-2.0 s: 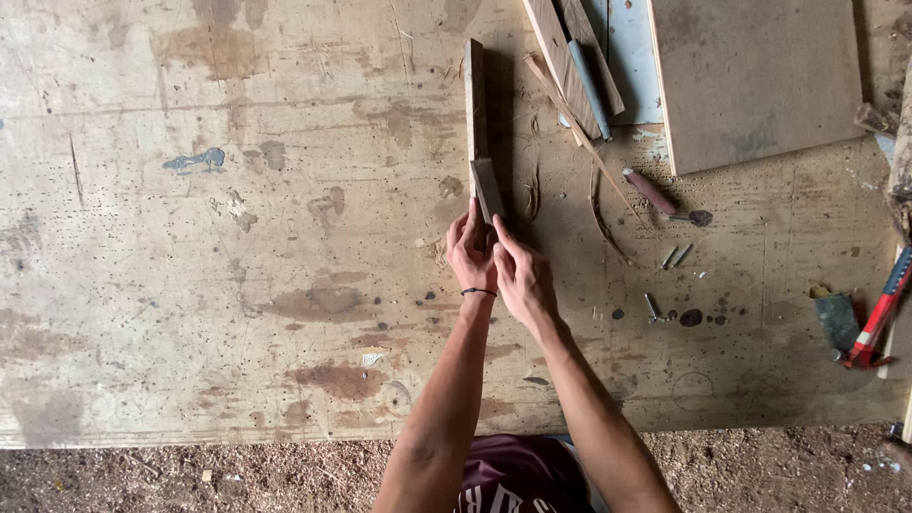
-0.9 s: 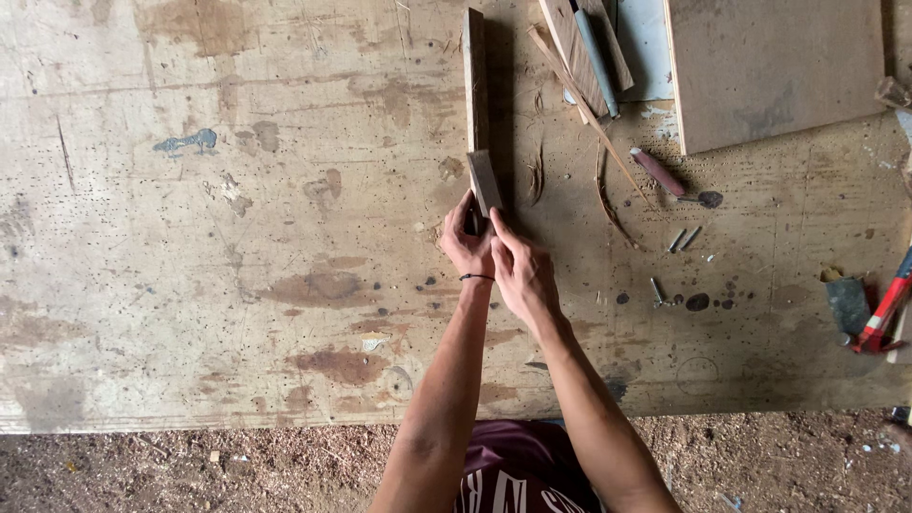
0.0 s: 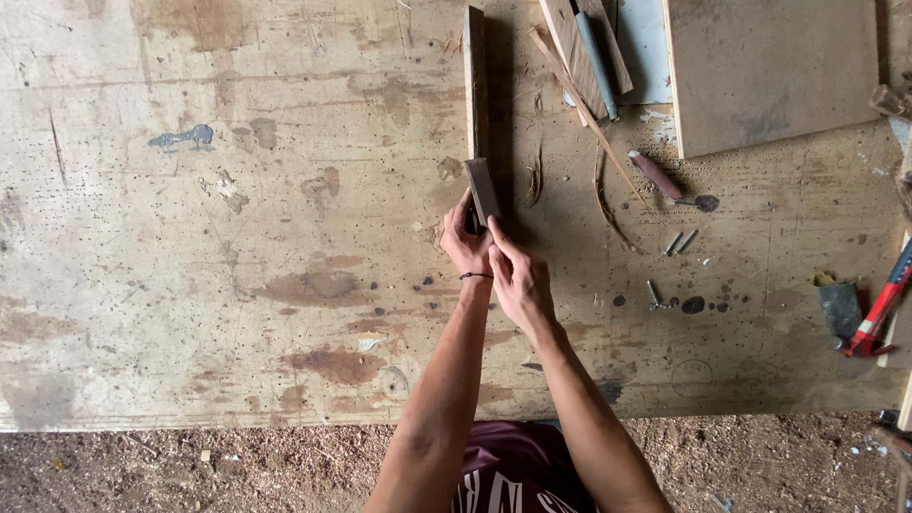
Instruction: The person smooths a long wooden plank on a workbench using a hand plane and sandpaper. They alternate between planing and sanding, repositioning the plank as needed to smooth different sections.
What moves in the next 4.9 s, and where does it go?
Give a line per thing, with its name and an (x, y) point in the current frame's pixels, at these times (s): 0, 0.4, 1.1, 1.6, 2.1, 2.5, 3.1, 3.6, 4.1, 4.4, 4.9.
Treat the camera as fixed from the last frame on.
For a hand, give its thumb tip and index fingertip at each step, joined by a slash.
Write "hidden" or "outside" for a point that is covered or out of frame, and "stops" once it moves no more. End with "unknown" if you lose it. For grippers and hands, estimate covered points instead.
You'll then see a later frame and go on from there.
chisel with wooden handle: (497, 231) (500, 197) (492, 199) (490, 196) (490, 171) (489, 173) (491, 157) (489, 172) (490, 136) (488, 151) (488, 77)
right hand: (494, 246)/(495, 217) (491, 213)/(496, 176) (493, 223)/(495, 188) (490, 220)/(492, 181) (487, 195)/(491, 160) (489, 199)/(490, 163) (488, 184)/(489, 143) (491, 198)/(492, 157) (486, 161)/(486, 118) (485, 175)/(486, 134) (483, 99)/(478, 62)

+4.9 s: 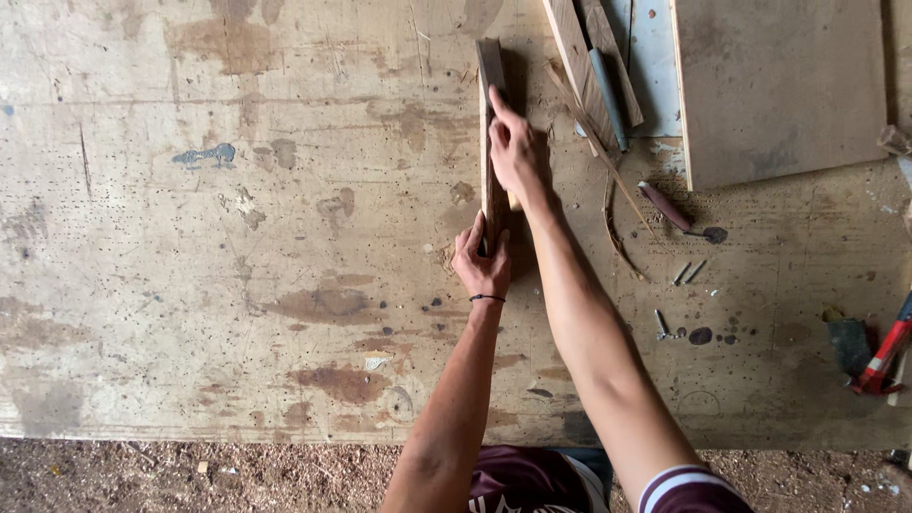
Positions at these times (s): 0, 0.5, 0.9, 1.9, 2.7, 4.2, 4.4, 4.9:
long wooden plank: (487, 150) (492, 153) (488, 161) (494, 176) (495, 156) (487, 157) stops
chisel with wooden handle: (500, 108) (550, 250) (570, 250) (583, 231) stops
rolled reddish sandpaper: (665, 207) (665, 207) (665, 207) (666, 208) (508, 223) (486, 157) stops
left hand: (505, 236)/(481, 214) (506, 235)/(481, 214) (509, 249)/(482, 219) (505, 237)/(482, 224) (507, 257)/(482, 239) (464, 245)/(437, 235) stops
right hand: (494, 128)/(491, 94) (540, 247)/(538, 217) (554, 254)/(575, 219) (668, 216)/(681, 196) (514, 231)/(514, 211) (497, 160)/(488, 149) (497, 148)/(490, 133) (502, 159)/(490, 145)

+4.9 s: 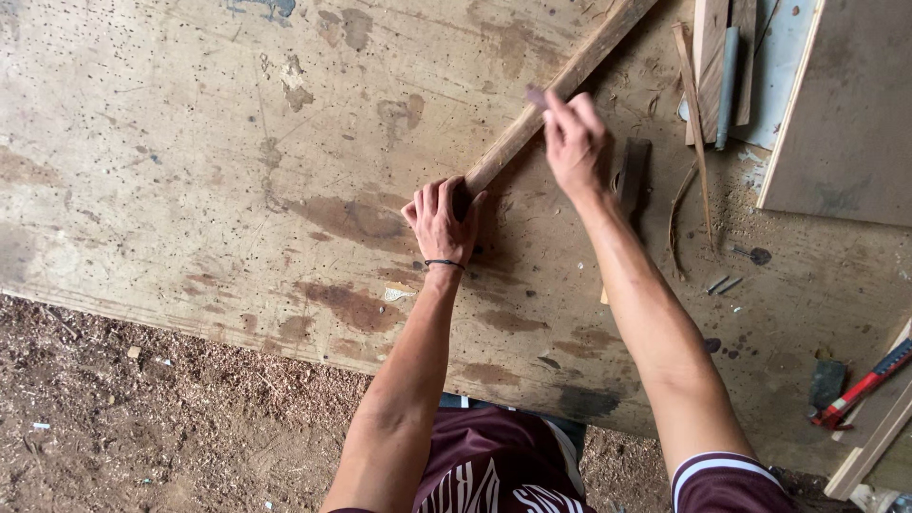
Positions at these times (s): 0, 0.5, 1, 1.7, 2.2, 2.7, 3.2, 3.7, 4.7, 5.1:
rolled reddish sandpaper: (542, 101) (522, 123) (519, 149) (526, 138) (489, 169) (472, 177) (496, 158) (502, 148) (499, 160) (473, 181)
left hand: (484, 196)/(458, 177) (485, 195)/(459, 177) (485, 197)/(458, 179) (484, 197)/(458, 179) (481, 197)/(456, 177) (482, 203)/(454, 176) (486, 200)/(442, 168) (488, 200)/(445, 168) (487, 194)/(461, 179) (480, 202)/(454, 175)
right hand: (547, 115)/(543, 94) (527, 138)/(523, 114) (524, 157)/(520, 142) (533, 147)/(526, 126) (501, 179)/(488, 165) (478, 181)/(477, 178) (497, 162)/(492, 158) (502, 153)/(501, 147) (505, 163)/(499, 158) (477, 199)/(477, 180)

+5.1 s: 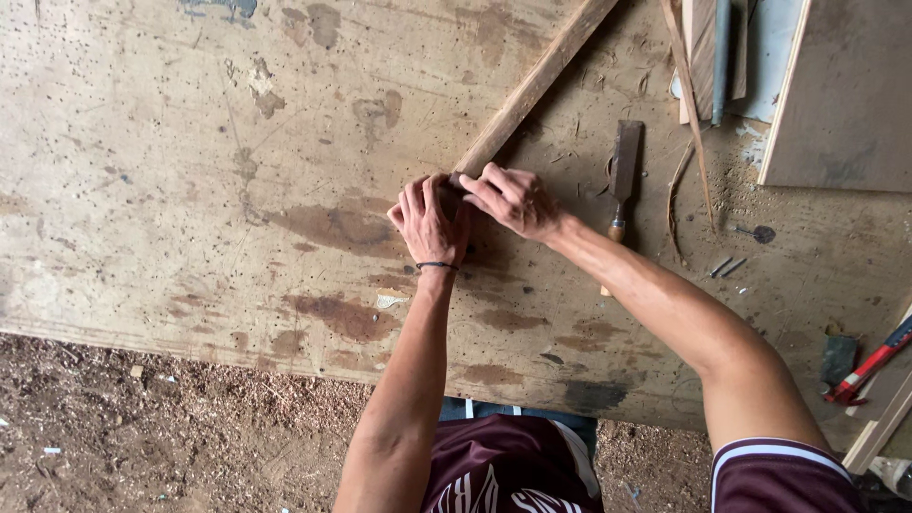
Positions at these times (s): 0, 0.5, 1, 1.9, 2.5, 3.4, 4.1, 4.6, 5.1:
long wooden plank: (523, 100) (533, 93) (531, 95) (531, 95) (535, 90) (542, 84) (556, 60) stops
rolled reddish sandpaper: (460, 181) (466, 171) (494, 139) (525, 85) (507, 118) (491, 137) (585, 26) outside (573, 18)
left hand: (468, 201)/(440, 175) (470, 197)/(439, 174) (468, 195)/(443, 174) (472, 197)/(443, 176) (468, 196)/(444, 178) (472, 194)/(445, 171) (504, 145)/(479, 95) stops
right hand: (466, 198)/(465, 179) (474, 175)/(476, 174) (496, 143)/(499, 139) (519, 82)/(525, 96) (506, 113)/(516, 122) (487, 131)/(496, 133) (586, 36)/(580, 33) outside (578, 19)/(573, 20)

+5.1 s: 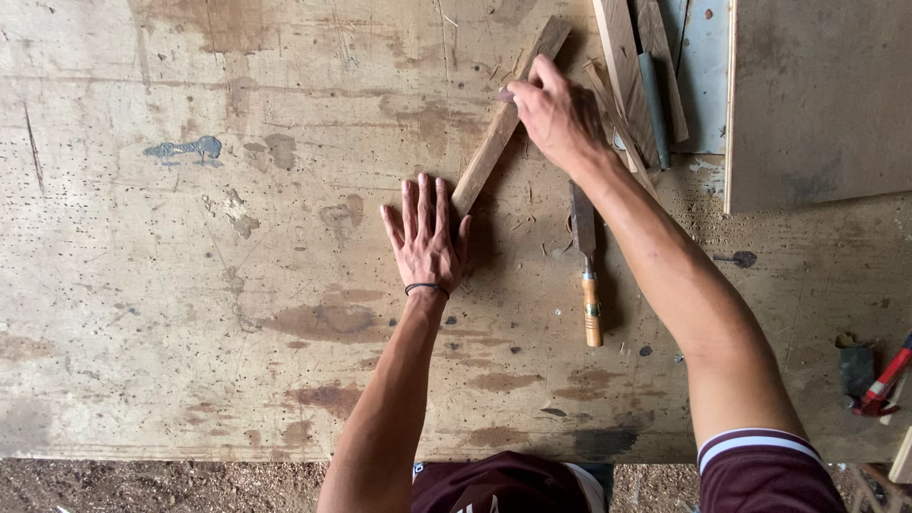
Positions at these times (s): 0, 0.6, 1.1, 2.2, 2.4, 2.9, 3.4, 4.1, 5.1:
rolled reddish sandpaper: (509, 95) (500, 113) (492, 109) (482, 135) (481, 149) (492, 120) (519, 79) (544, 16) (477, 135)
right hand: (513, 96)/(509, 97) (508, 118)/(505, 114) (489, 110)/(497, 124) (485, 141)/(503, 165) (483, 148)/(487, 164) (492, 127)/(496, 120) (523, 84)/(525, 77) (548, 16)/(557, 8) (482, 138)/(481, 131)

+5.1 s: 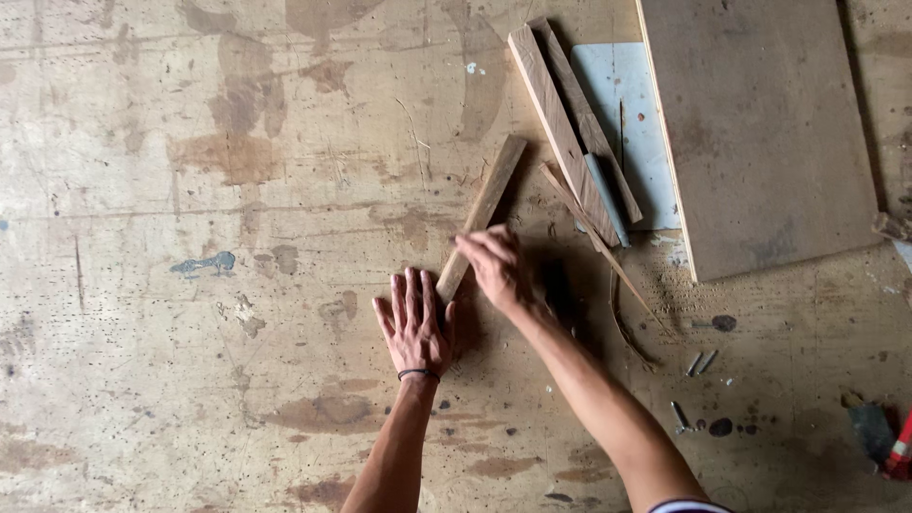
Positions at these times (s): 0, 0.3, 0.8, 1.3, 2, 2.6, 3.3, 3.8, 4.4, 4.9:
rolled reddish sandpaper: (459, 239) (505, 139) (503, 154) (513, 128) (516, 127) (516, 130) (501, 136) (484, 176) (469, 218) (488, 186)
right hand: (463, 241)/(462, 236) (510, 144)/(515, 137) (506, 156)/(508, 155) (519, 130)/(526, 124) (519, 127)/(524, 123) (520, 130)/(521, 128) (505, 139)/(510, 134) (488, 177)/(489, 191) (471, 222)/(484, 232) (494, 192)/(498, 192)

